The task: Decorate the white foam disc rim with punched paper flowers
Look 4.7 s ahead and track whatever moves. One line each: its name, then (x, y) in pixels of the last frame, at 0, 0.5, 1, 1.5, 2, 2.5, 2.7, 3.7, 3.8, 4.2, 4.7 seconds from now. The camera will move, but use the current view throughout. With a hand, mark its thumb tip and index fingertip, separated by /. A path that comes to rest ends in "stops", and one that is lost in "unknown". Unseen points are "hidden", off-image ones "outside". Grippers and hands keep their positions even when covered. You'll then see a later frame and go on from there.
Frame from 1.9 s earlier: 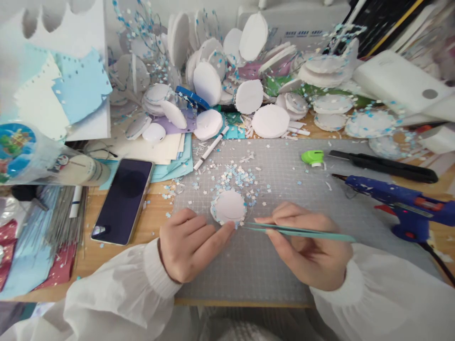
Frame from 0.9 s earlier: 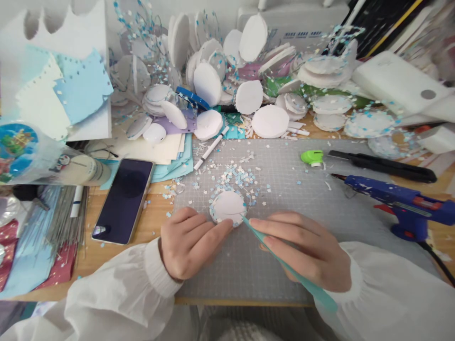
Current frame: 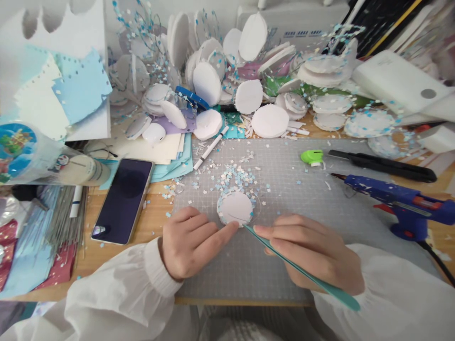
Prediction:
white foam disc with flower-decorated rim: (235, 207) (236, 207) (237, 213) (223, 205) stops
teal tweezers: (301, 269) (298, 264) (291, 263) (338, 230) (289, 200) (294, 209) (309, 205) (288, 227) (288, 227) (289, 226) (286, 221)
tiny pale blue paper flower: hidden hidden hidden hidden hidden hidden (256, 197) (237, 233) stops
left hand: (227, 230)/(237, 223) (227, 231)/(236, 223) (238, 232)/(237, 196) (230, 221)/(220, 212) (227, 220)/(219, 216) (227, 216)/(217, 206) (227, 216)/(218, 202) (231, 230)/(238, 232) (229, 230)/(239, 232) (228, 231)/(240, 234) (225, 232)/(235, 232)
right hand: (275, 238)/(264, 249) (274, 239)/(260, 245) (273, 245)/(260, 249) (298, 225)/(314, 224) (270, 203)/(271, 203) (270, 207)/(272, 208) (285, 205)/(297, 210) (273, 230)/(284, 232) (276, 229)/(287, 229) (277, 231)/(287, 230) (278, 224)/(287, 224)

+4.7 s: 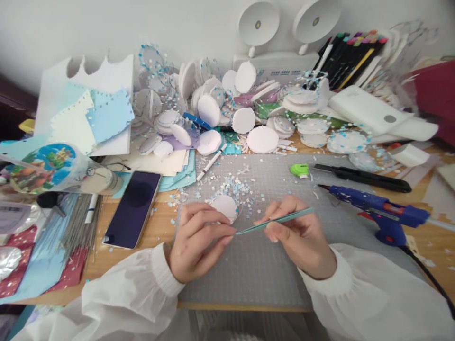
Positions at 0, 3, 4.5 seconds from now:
teal tweezers: (274, 222) (227, 281) (227, 283)
blue hot glue gun: (380, 207) (371, 207) (290, 213)
left hand: (224, 233)/(232, 232) (242, 262)/(223, 279) (237, 266)/(209, 261)
right hand: (268, 224)/(275, 224) (349, 216)/(362, 213) (279, 215)/(284, 214)

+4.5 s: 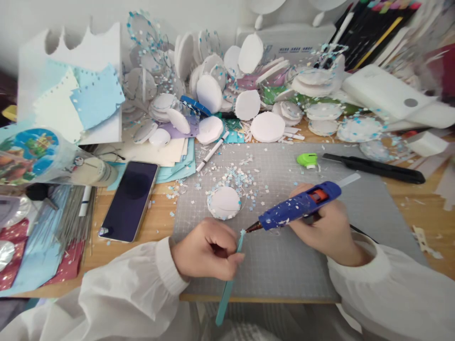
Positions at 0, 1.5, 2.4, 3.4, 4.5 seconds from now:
teal tweezers: (230, 279) (233, 284) (292, 254) (280, 210) (274, 207)
blue hot glue gun: (299, 207) (392, 203) stops
tiny pale blue paper flower: (243, 232) (240, 231) hidden (235, 216) (236, 217)
left hand: (240, 261)/(211, 257) (249, 262)/(218, 272) (239, 241)/(238, 268) (232, 216)/(228, 223) (233, 218)/(229, 225)
right hand: (285, 209)/(289, 207) (380, 257)/(404, 253) (272, 237)/(263, 248) (264, 209)/(282, 225) (262, 204)/(275, 218)

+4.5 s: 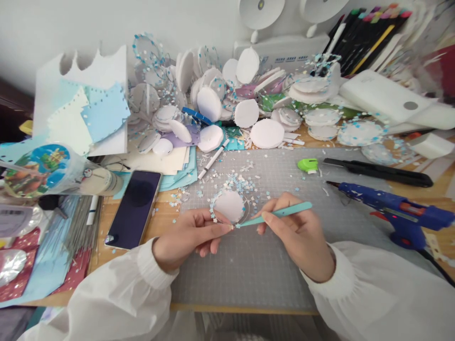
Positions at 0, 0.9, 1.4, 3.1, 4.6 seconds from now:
white foam disc with flower-decorated rim: (229, 207) (230, 207) (230, 208) (233, 214) (237, 213)
teal tweezers: (275, 215) (276, 214) (280, 211) (293, 287) (281, 275)
left hand: (234, 226)/(231, 233) (234, 225)/(230, 233) (234, 225)/(230, 233) (225, 210)/(228, 229) (233, 219)/(232, 234)
right hand: (262, 212)/(277, 226) (266, 212)/(277, 224) (270, 209)/(280, 221) (282, 275)/(270, 274) (269, 256)/(259, 262)

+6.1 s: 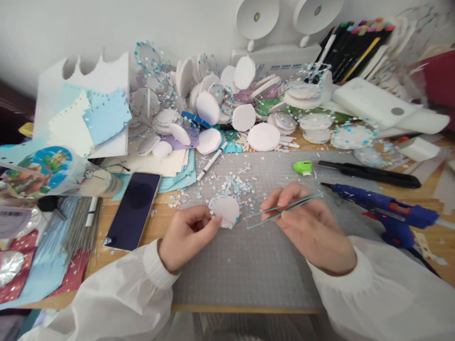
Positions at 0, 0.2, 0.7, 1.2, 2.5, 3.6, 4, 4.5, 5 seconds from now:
teal tweezers: (283, 209) (282, 211) (270, 224) (274, 238) (291, 219) (312, 173) (284, 190) (278, 194) (285, 194)
left hand: (221, 217)/(210, 235) (204, 216)/(199, 238) (226, 246)/(231, 246) (233, 258)/(226, 256) (237, 257)/(221, 281) (293, 332)/(245, 324) (286, 304)/(260, 301) (238, 298)/(243, 307) (237, 294)/(239, 301)
right hand: (282, 213)/(282, 209) (280, 217)/(282, 213) (265, 232)/(268, 227) (268, 246)/(270, 249) (287, 227)/(295, 222) (306, 175)/(306, 170) (273, 193)/(281, 189) (269, 193)/(275, 195) (272, 194)/(279, 195)

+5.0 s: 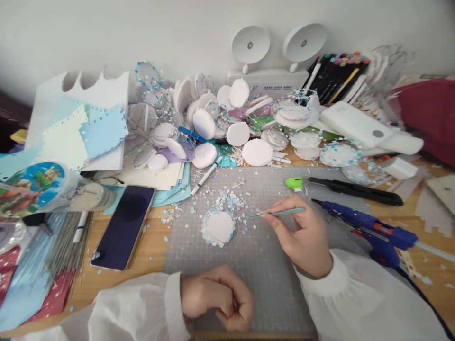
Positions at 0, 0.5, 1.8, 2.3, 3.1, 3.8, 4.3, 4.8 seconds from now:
teal tweezers: (277, 213) (272, 221) (270, 232) (271, 231) (284, 228) (254, 321) (243, 314) (242, 319)
blue hot glue gun: (370, 226) (370, 226) (370, 226) (370, 226) (370, 226) (370, 226) (370, 226) (390, 229)
tiny white paper flower: hidden hidden (243, 262) (246, 264) (244, 241) (238, 258) (242, 253) (245, 257)
left hand: (229, 322)/(231, 329) (230, 317)/(232, 327) (248, 263)/(264, 276) (251, 266)/(266, 282) (254, 271)/(266, 285) (254, 282)/(238, 329) (254, 280)/(251, 323) (255, 283)/(247, 327)
right hand: (265, 213)/(271, 214) (259, 220)/(264, 222) (268, 230)/(274, 226) (268, 229)/(273, 225) (275, 231)/(286, 231) (285, 320)/(263, 321) (371, 254)/(384, 244) (350, 229)/(382, 234)

